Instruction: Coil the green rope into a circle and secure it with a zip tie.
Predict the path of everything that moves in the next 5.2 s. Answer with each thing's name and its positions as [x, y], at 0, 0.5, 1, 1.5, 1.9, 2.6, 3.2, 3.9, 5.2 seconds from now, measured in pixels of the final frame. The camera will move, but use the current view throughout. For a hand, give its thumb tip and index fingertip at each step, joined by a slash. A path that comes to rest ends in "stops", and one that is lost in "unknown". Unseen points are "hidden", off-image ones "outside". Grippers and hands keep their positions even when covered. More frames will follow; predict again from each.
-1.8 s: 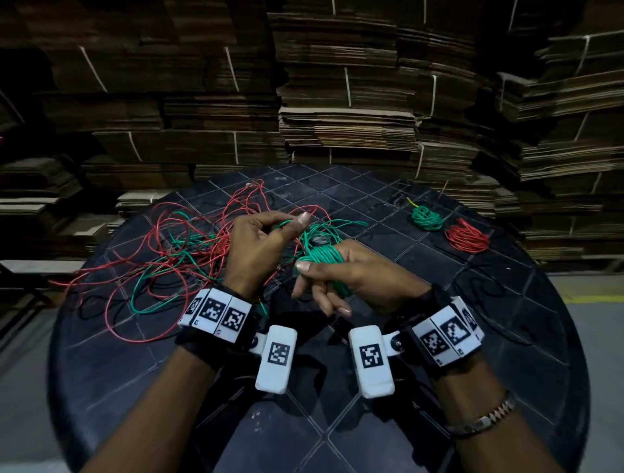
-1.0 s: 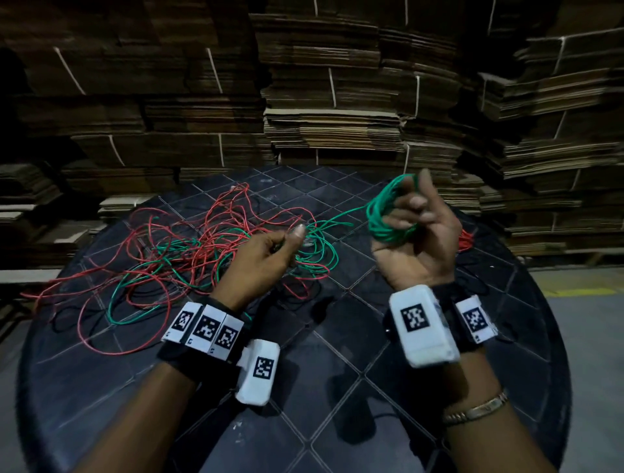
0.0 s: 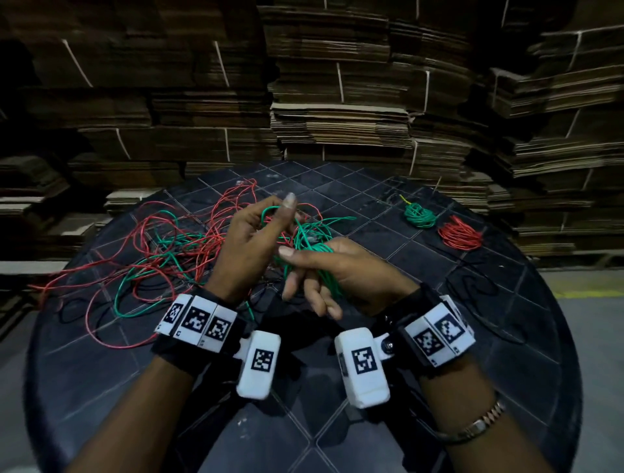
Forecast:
green rope: [318, 259] [397, 206] [357, 219] [355, 233] [410, 220] [361, 254] [409, 202] [329, 256] [374, 228]
left hand: [291, 202]/[297, 230] [318, 229]/[310, 243] [325, 246]/[328, 241] [312, 256]/[314, 239] [298, 267]/[312, 227] [248, 194]/[256, 212] [334, 258]/[331, 254] [312, 223]/[305, 224] [282, 191]/[300, 236]
right hand: [287, 247]/[288, 293] [442, 168]/[416, 174] [326, 240]/[326, 213] [324, 249]/[332, 255] [394, 201]/[391, 198] [338, 225]/[325, 259] [433, 169]/[393, 170] [325, 209]/[301, 285] [356, 242]/[340, 231]

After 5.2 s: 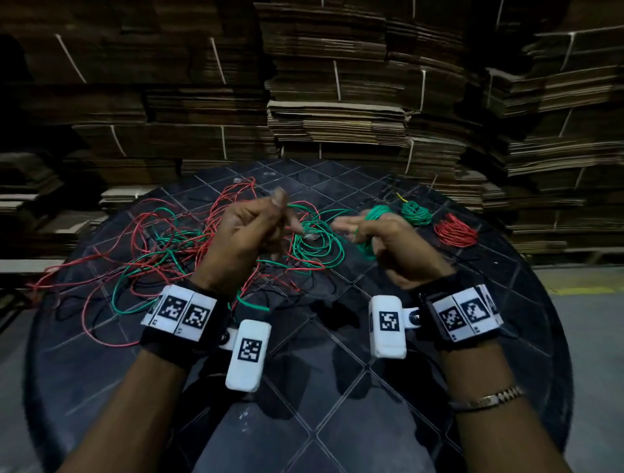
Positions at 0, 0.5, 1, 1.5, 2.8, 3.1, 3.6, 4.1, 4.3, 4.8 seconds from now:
green rope: [372, 224] [318, 267] [358, 208] [328, 249] [345, 241] [345, 239] [335, 238] [320, 239] [308, 234] [327, 240]
left hand: [283, 188]/[301, 232] [280, 197]/[281, 225] [323, 257]/[332, 240] [304, 226]/[312, 220] [318, 231]/[340, 227] [322, 231]/[337, 212] [316, 235]/[326, 216] [307, 229]/[311, 213] [298, 224]/[299, 211] [312, 234]/[324, 219]
right hand: [355, 239]/[338, 228] [303, 218]/[298, 309] [396, 170]/[340, 182] [319, 207]/[289, 241] [349, 232]/[331, 252] [347, 215]/[329, 252] [332, 208]/[322, 236] [323, 206]/[315, 212] [319, 226]/[312, 215] [337, 229]/[330, 220]

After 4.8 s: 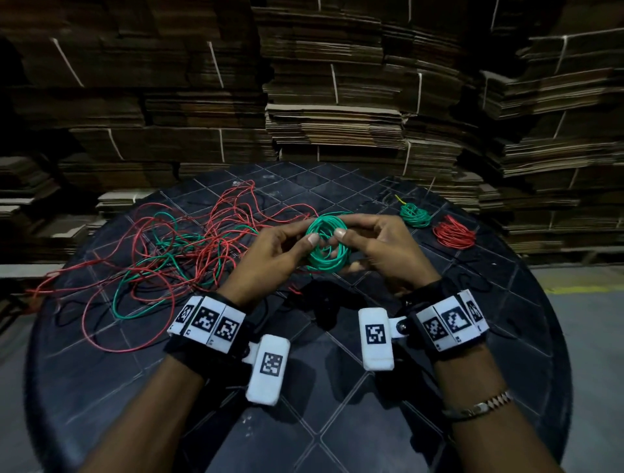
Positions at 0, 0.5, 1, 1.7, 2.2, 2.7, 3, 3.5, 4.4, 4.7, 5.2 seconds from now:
green rope: [328, 243] [324, 245] [347, 259] [343, 258] [321, 242] [286, 222] [290, 228] [290, 229] [289, 226] [285, 221] [300, 217]
black zip tie: hidden hidden hidden [449, 277] [410, 219] [360, 257] [352, 265] [336, 263] [343, 217] [323, 231] [327, 238]
left hand: [313, 238]/[324, 222] [316, 240]/[318, 222] [335, 255]/[341, 232] [334, 252]/[339, 233] [311, 233]/[316, 216] [276, 219]/[280, 203] [278, 221]/[282, 209] [281, 224]/[285, 211] [282, 222]/[285, 207] [276, 218]/[279, 201] [289, 216]/[285, 192]
right hand: [338, 232]/[331, 223] [334, 236]/[330, 229] [447, 270]/[459, 268] [454, 274]/[458, 274] [419, 209]/[417, 206] [370, 257]/[364, 261] [353, 267]/[359, 257] [340, 265]/[338, 259] [353, 234]/[351, 230] [322, 244]/[315, 233] [301, 239]/[299, 248]

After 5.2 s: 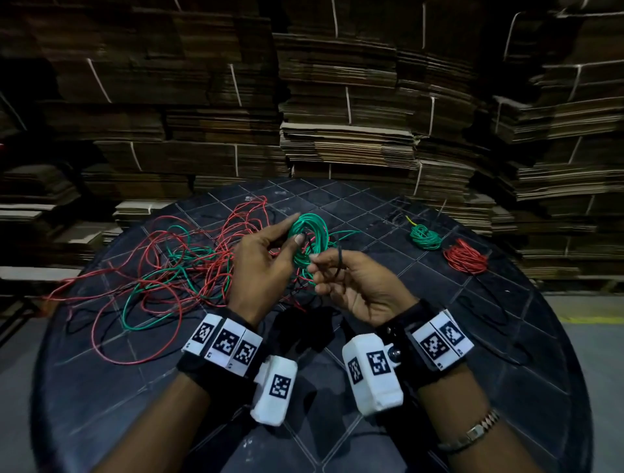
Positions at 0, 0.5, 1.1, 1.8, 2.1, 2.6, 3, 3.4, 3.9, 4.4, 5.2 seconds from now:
green rope: [310, 237] [321, 241] [322, 241] [317, 244] [308, 243] [302, 251] [320, 255] [324, 257] [328, 262] [327, 265] [333, 279]
black zip tie: [336, 259] [322, 245] [340, 254] [316, 250] [304, 256] [305, 246] [333, 239] [334, 240] [339, 245] [341, 244] [345, 252]
left hand: [299, 235]/[296, 211] [309, 248]/[317, 224] [312, 250]/[315, 226] [311, 253]/[312, 226] [301, 249]/[299, 226] [298, 251]/[297, 227] [314, 257]/[316, 231] [318, 260]/[322, 234] [321, 265]/[331, 238] [325, 267]/[337, 235] [331, 279]/[342, 250]
right hand: [310, 259]/[308, 268] [319, 257]/[313, 254] [321, 255]/[320, 251] [316, 263]/[330, 251] [313, 269]/[307, 260] [353, 222]/[349, 221] [343, 239]/[338, 246] [343, 237]/[337, 244] [344, 247]/[345, 256] [340, 245]/[347, 257] [344, 255]/[346, 246]

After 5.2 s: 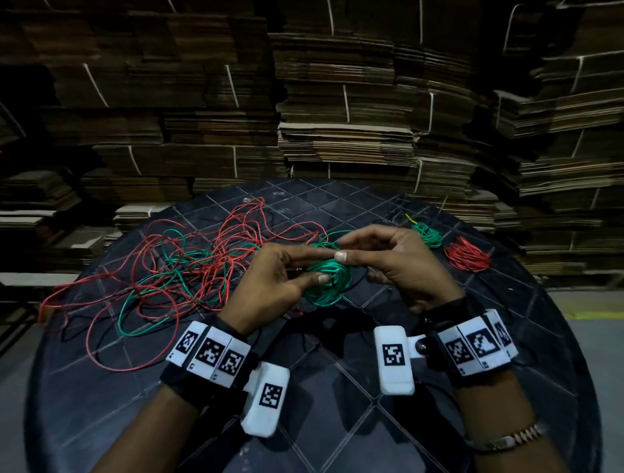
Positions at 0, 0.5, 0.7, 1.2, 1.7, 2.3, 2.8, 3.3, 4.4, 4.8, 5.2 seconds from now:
green rope: [330, 281] [338, 299] [336, 302] [331, 292] [333, 300] [329, 288] [328, 282] [320, 271] [419, 255] [419, 257] [421, 260]
black zip tie: [341, 254] [351, 259] [352, 253] [345, 242] [359, 234] [354, 224] [358, 223] [328, 226] hidden hidden hidden
left hand: [328, 280]/[338, 252] [332, 295]/[345, 262] [330, 294]/[344, 267] [324, 283]/[332, 257] [325, 288]/[336, 263] [324, 279]/[332, 258] [321, 270]/[326, 255] [314, 259]/[315, 246] [290, 239]/[294, 239] [288, 240]/[292, 235] [262, 223]/[266, 214]
right hand: [341, 256]/[343, 247] [351, 239]/[352, 237] [356, 228]/[359, 225] [345, 239]/[341, 235] [366, 223]/[362, 221] [340, 247]/[345, 247] [349, 235]/[354, 236] [330, 259]/[329, 249] [427, 255]/[427, 261] [412, 243]/[428, 248] [276, 324]/[282, 308]

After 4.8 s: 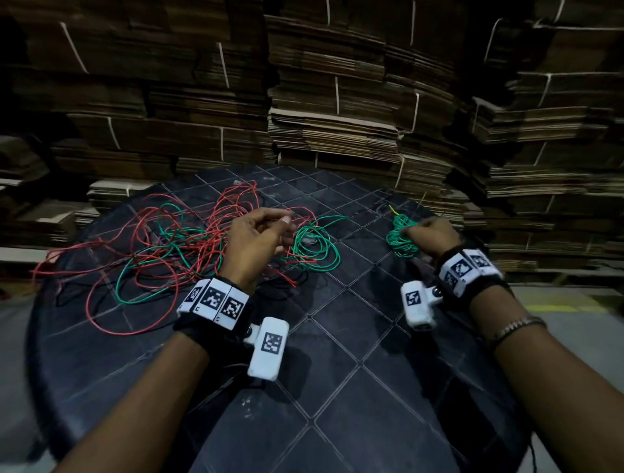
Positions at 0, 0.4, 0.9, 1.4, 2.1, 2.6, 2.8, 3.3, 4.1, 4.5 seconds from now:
green rope: [315, 246] [315, 246] [315, 246] [315, 246] [335, 229] [326, 242] [322, 242] [315, 239] [327, 244] [334, 250]
tangled red rope: [207, 239] [207, 239] [219, 224] [226, 236] stops
left hand: [287, 220]/[291, 216] [270, 200]/[273, 192] [252, 291]/[238, 299] [277, 265]/[294, 272] [338, 244]/[349, 266] [321, 217]/[321, 208] [313, 202]/[313, 197] [292, 203]/[294, 218] [328, 233]/[325, 271] [331, 233]/[332, 256]
right hand: [396, 231]/[410, 236] [273, 295]/[279, 282] [394, 137]/[389, 110] [364, 220]/[347, 207] [379, 209]/[374, 189] [359, 227]/[367, 204] [342, 244]/[343, 209] [331, 203]/[334, 232] [388, 199]/[367, 179] [373, 210]/[362, 200]

